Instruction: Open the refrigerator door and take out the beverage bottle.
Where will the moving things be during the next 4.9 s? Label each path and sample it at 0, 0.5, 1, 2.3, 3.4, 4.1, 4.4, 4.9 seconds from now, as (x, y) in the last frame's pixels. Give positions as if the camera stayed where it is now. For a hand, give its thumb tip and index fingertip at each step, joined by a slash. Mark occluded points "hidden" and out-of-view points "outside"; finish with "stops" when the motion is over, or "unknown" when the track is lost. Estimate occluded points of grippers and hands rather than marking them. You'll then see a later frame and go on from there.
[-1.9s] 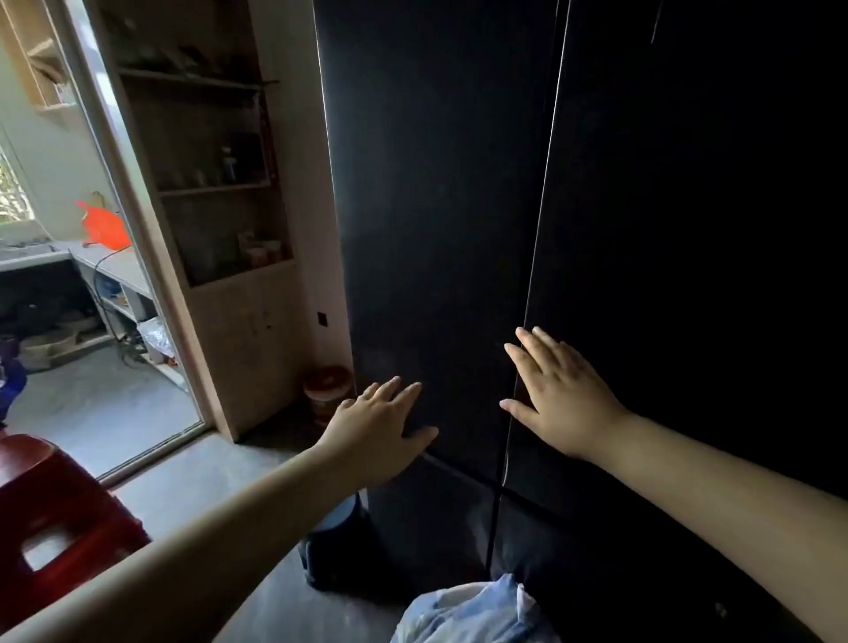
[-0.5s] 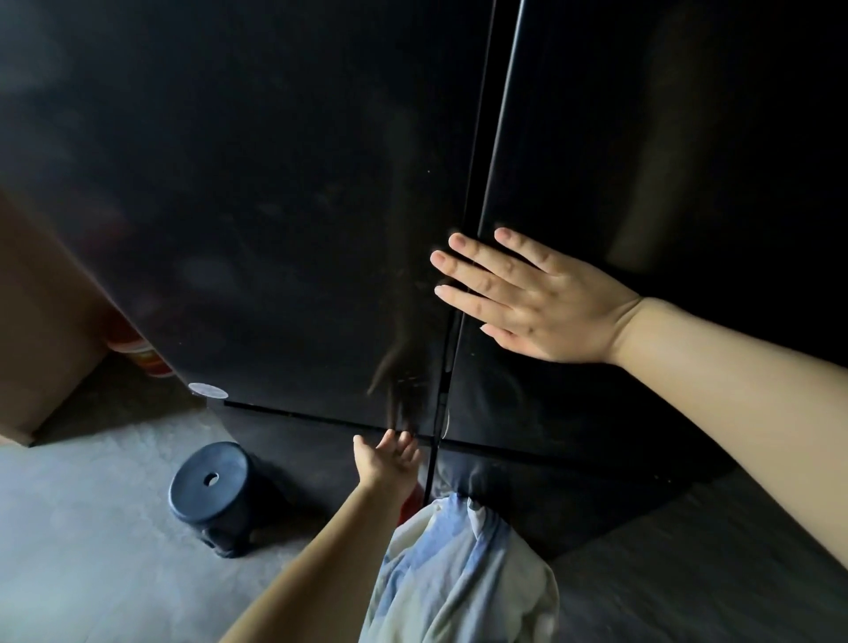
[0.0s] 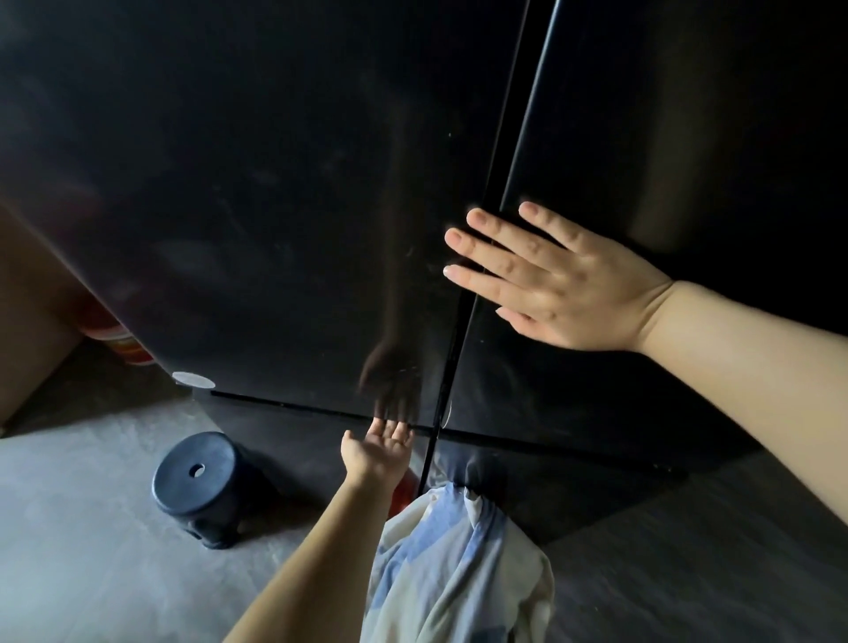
black refrigerator door: (265, 186) (255, 157) (246, 140) outside hidden hidden outside outside
left hand: (356, 426)/(392, 411) (349, 430)/(388, 426) (330, 445)/(379, 443) (383, 366)/(446, 265) unknown
right hand: (495, 289)/(449, 246) (503, 290)/(446, 262) (478, 366)/(502, 274) (404, 471)/(431, 354) outside outside (48, 587)/outside outside

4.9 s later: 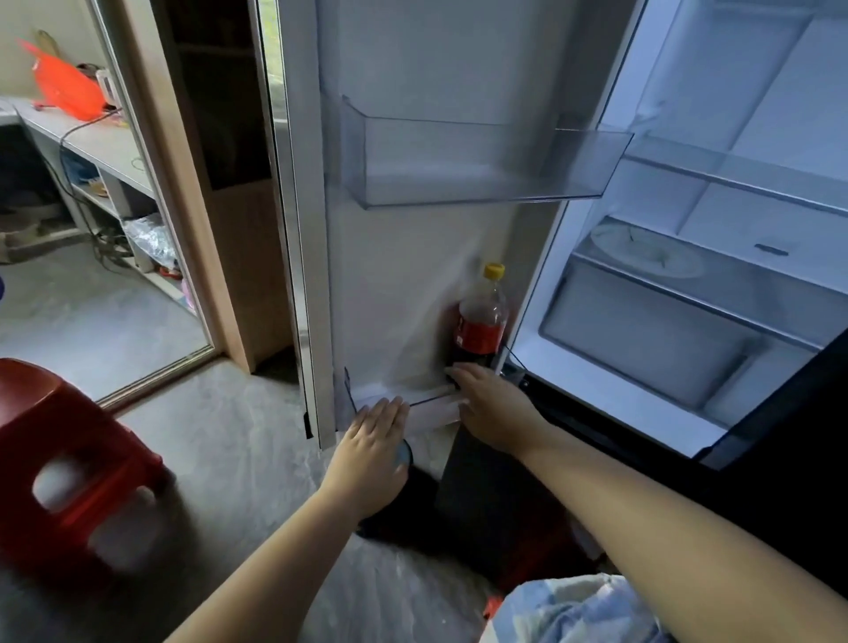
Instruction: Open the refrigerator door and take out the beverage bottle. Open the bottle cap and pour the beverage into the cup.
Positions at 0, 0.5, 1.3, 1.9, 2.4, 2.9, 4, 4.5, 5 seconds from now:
black refrigerator door: (424, 219) (430, 206) (421, 206) (442, 200) (601, 193) (601, 193) hidden hidden hidden
cola bottle with red label: (478, 330) (478, 338) (482, 350) (478, 368) (444, 438) (266, 590) outside hidden hidden
yellow bottle cap: (493, 272) (498, 284) (508, 305) (520, 293) (481, 345) (232, 491) hidden hidden hidden
left hand: (414, 449)/(406, 390) (399, 482)/(394, 416) (401, 444)/(391, 381) (464, 440)/(394, 357) (560, 557)/(482, 475) outside unknown
right hand: (460, 398)/(446, 358) (490, 294)/(487, 253) (490, 313)/(496, 298) (511, 319)/(513, 290) (580, 470)/(560, 393) unknown

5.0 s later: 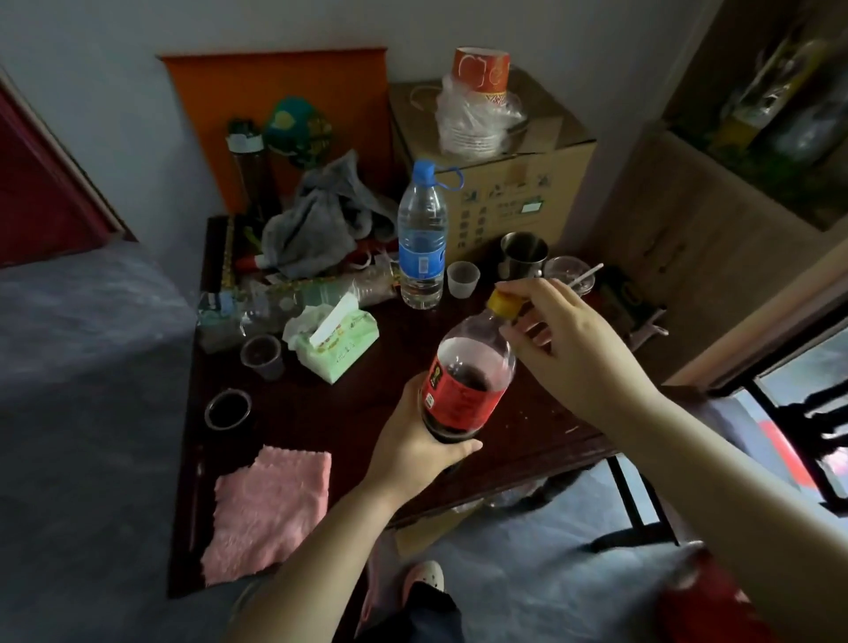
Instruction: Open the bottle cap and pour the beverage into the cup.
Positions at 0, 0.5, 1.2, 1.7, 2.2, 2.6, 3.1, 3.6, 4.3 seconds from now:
cola bottle with red label: (469, 375) (490, 337) (480, 316) (477, 307) (482, 303) (490, 302) stops
yellow bottle cap: (505, 302) (527, 262) (515, 237) hidden hidden hidden (539, 237) stops
left hand: (480, 448)/(445, 378) (503, 402)/(465, 339) (484, 381)/(454, 318) (483, 369)/(450, 304) (482, 360)/(454, 302) (490, 365)/(457, 305) (490, 366)/(459, 301) (483, 360)/(457, 302) (491, 367)/(461, 308)
right hand: (501, 326)/(497, 284) (518, 258)/(529, 256) (505, 245)/(506, 238) (501, 213)/(529, 236) (503, 210)/(540, 225) (516, 211)/(532, 219) (535, 230)/(535, 235) (516, 208)/(545, 231) (535, 217)/(530, 216)

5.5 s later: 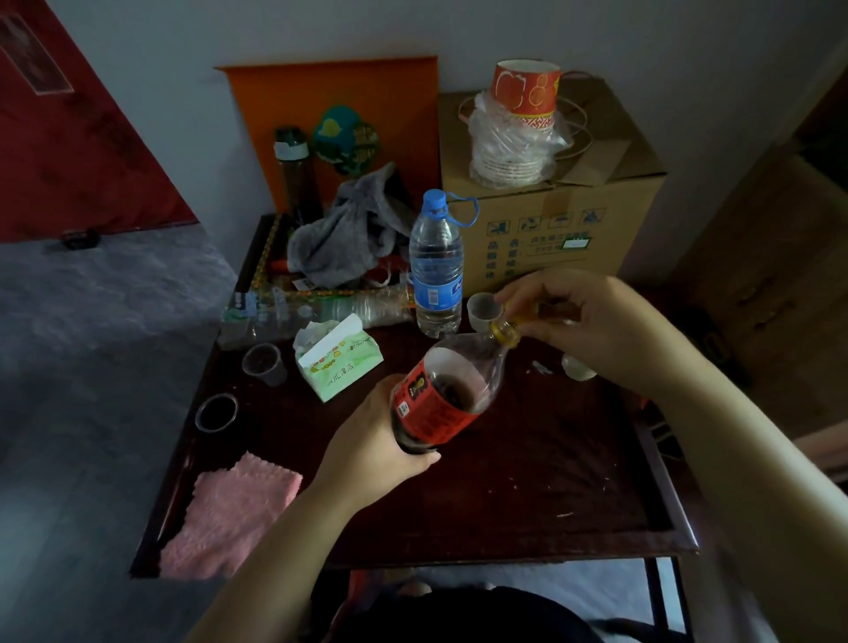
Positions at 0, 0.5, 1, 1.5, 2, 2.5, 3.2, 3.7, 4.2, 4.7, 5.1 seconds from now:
cola bottle with red label: (445, 391) (409, 391) (407, 393) (407, 401) (410, 402) stops
yellow bottle cap: (511, 325) (593, 367) (624, 409) (621, 412) (623, 423) (628, 431) (628, 430) (625, 433) stops
left hand: (439, 457)/(418, 378) (403, 448)/(376, 388) (396, 443)/(374, 389) (394, 447)/(374, 394) (395, 449)/(378, 399) (394, 451)/(377, 401) (394, 447)/(379, 398) (394, 450)/(380, 401) stops
right hand: (516, 330)/(505, 314) (581, 378)/(576, 359) (613, 422)/(611, 400) (606, 421)/(607, 402) (609, 431)/(612, 412) (612, 438)/(615, 419) (613, 437)/(614, 419) (612, 439)/(614, 421) stops

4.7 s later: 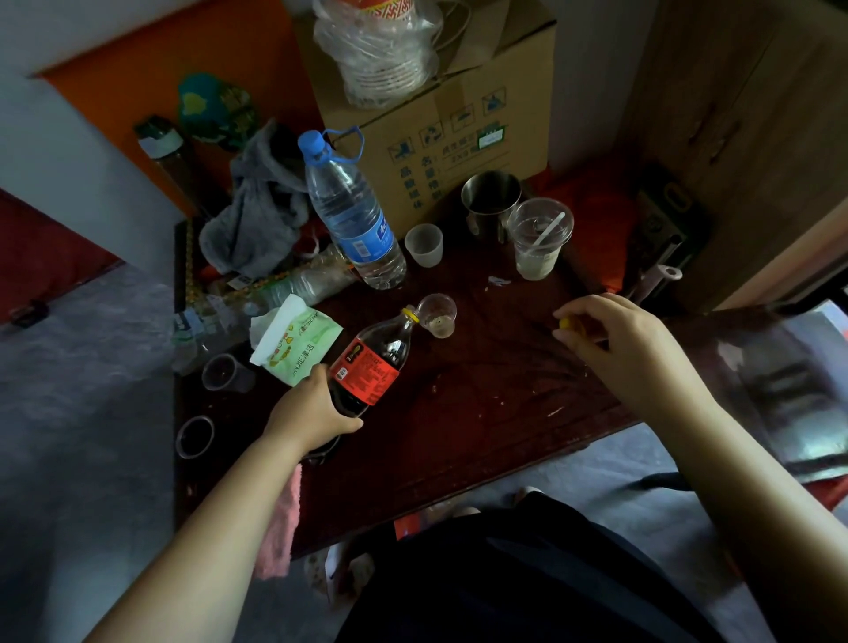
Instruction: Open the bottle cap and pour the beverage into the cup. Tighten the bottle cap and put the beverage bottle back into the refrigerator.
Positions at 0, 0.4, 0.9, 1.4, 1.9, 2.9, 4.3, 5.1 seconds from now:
cola bottle with red label: (367, 370) (369, 368) (373, 365) (374, 364) (375, 363) (377, 369) (387, 381) (345, 435)
yellow bottle cap: (566, 322) (567, 324) (567, 324) (568, 323) (567, 325) (574, 333) (459, 306) (351, 392)
left hand: (364, 419)/(333, 376) (368, 418)/(337, 375) (370, 413)/(342, 372) (370, 413)/(342, 372) (372, 411)/(343, 370) (374, 418)/(345, 376) (406, 437)/(363, 382) (349, 496)/(319, 427)
right hand: (553, 334)/(553, 317) (555, 337)/(553, 318) (555, 336)/(554, 318) (555, 333)/(555, 313) (553, 336)/(554, 318) (561, 342)/(562, 324) (452, 321)/(450, 291) (348, 407)/(340, 369)

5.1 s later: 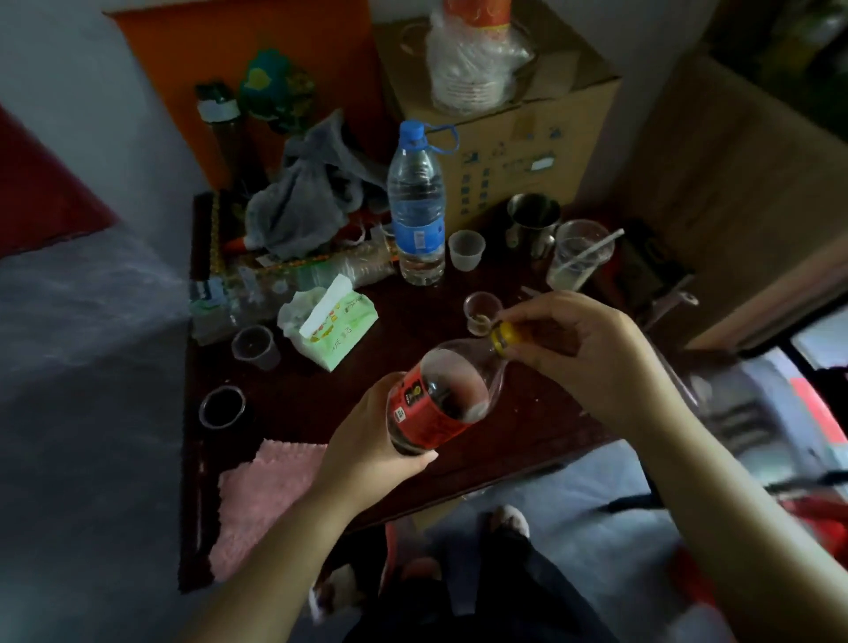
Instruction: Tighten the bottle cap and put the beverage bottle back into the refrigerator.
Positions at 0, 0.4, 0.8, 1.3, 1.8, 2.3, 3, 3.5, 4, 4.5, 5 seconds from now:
cola bottle with red label: (443, 395) (476, 474) outside hidden hidden hidden hidden hidden hidden hidden hidden
yellow bottle cap: (506, 334) (587, 470) outside hidden hidden hidden hidden hidden hidden hidden hidden
left hand: (437, 457)/(422, 384) (439, 536)/(453, 440) outside unknown
right hand: (501, 348)/(497, 312) (566, 483)/(574, 437) outside unknown

